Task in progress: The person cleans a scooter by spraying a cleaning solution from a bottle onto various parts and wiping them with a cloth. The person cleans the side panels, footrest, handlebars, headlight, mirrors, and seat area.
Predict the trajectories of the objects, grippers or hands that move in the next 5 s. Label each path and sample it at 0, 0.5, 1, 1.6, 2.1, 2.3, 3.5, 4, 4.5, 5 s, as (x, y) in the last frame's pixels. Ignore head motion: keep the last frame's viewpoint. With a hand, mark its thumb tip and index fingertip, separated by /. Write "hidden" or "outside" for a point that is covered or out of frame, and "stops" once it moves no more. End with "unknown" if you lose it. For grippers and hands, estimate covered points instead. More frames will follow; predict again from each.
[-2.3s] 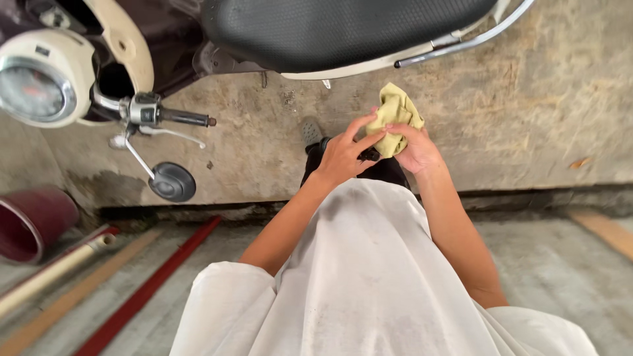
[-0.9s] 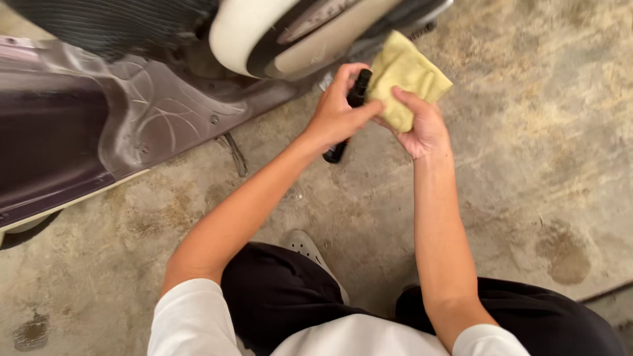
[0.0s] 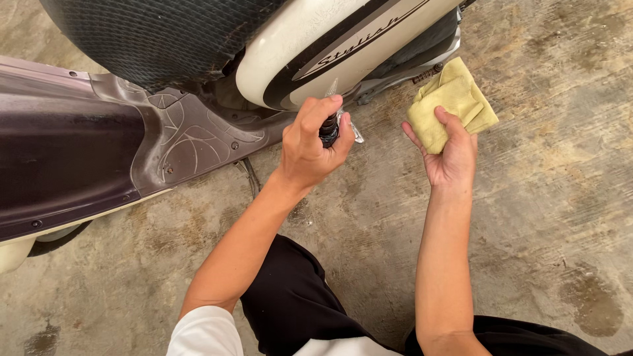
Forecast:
small black spray bottle: (329, 129) (335, 143) (298, 169) (327, 195) (317, 231) (298, 245) (333, 245) (330, 256) (348, 252) (352, 251)
yellow cloth: (452, 106) (476, 75) (347, 30) (320, 68) (314, 52) (273, 84) (331, 56) (344, 60) (358, 64) (326, 123)
left hand: (348, 114)/(333, 99) (348, 142)/(346, 112) (316, 162)/(315, 130) (346, 181)/(339, 151) (329, 228)/(323, 224) (310, 242)/(304, 240) (346, 243)/(344, 239) (344, 253)/(344, 248) (357, 253)/(356, 246) (358, 259)/(358, 245)
right hand: (440, 110)/(447, 95) (457, 83)/(489, 66) (324, 41)/(319, 14) (313, 73)/(298, 52) (328, 43)/(303, 15) (273, 98)/(254, 78) (341, 54)/(321, 35) unknown

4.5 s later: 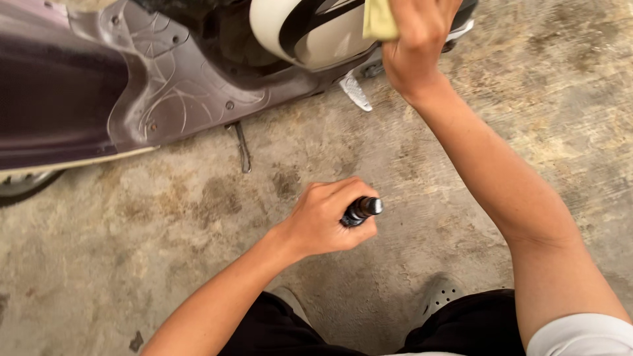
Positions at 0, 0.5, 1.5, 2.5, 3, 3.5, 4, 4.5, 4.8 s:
small black spray bottle: (360, 212) (363, 212) (369, 203) (371, 178) (422, 86) (409, 58) (414, 70) (379, 93) (386, 114)
yellow cloth: (384, 16) (333, 90) (348, 73) (360, 94) (336, 83) (376, 114) (440, 86) (424, 2) (368, 56)
left hand: (369, 213)/(371, 205) (369, 220)/(371, 205) (372, 211)/(377, 191) (377, 181)/(393, 154) (420, 105)/(465, 79) (407, 68)/(437, 44) (409, 79)/(439, 48) (386, 93)/(401, 73) (397, 112)/(406, 99)
right hand: (391, 16)/outside (343, 98)/(319, 91) (354, 89)/(334, 76) (379, 112)/(346, 91) (343, 118)/(342, 94) (383, 137)/(369, 107) (441, 100)/(444, 74) (416, 15)/outside (374, 79)/(379, 36)

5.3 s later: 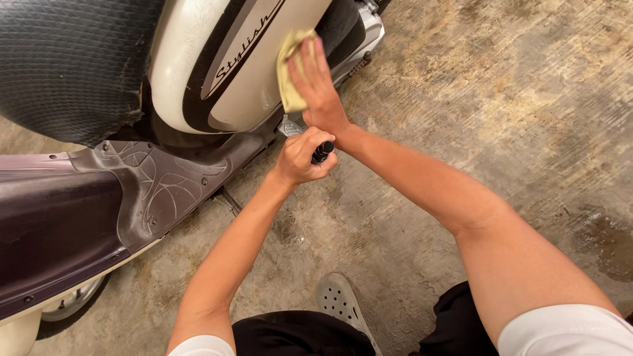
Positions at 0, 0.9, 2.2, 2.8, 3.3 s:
small black spray bottle: (320, 153) (321, 155) (346, 165) stops
yellow cloth: (296, 69) (327, 80) (346, 49) (332, 60) (322, 85)
left hand: (333, 147)/(329, 136) (332, 151)/(329, 140) (353, 165)/(355, 153) stops
right hand: (300, 83)/(286, 56) (335, 92)/(322, 74) (352, 65)/(337, 38) (340, 76)/(319, 56) (333, 95)/(310, 81)

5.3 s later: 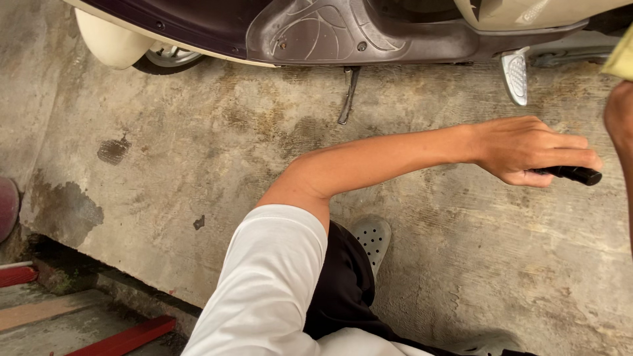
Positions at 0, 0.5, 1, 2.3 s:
small black spray bottle: (562, 172) (547, 186) (434, 156) (278, 99)
yellow cloth: hidden (629, 59) outside (365, 106)
left hand: (546, 173)/(597, 164) (532, 189)/(581, 176) (427, 163)/(460, 142) (286, 105)/(283, 81)

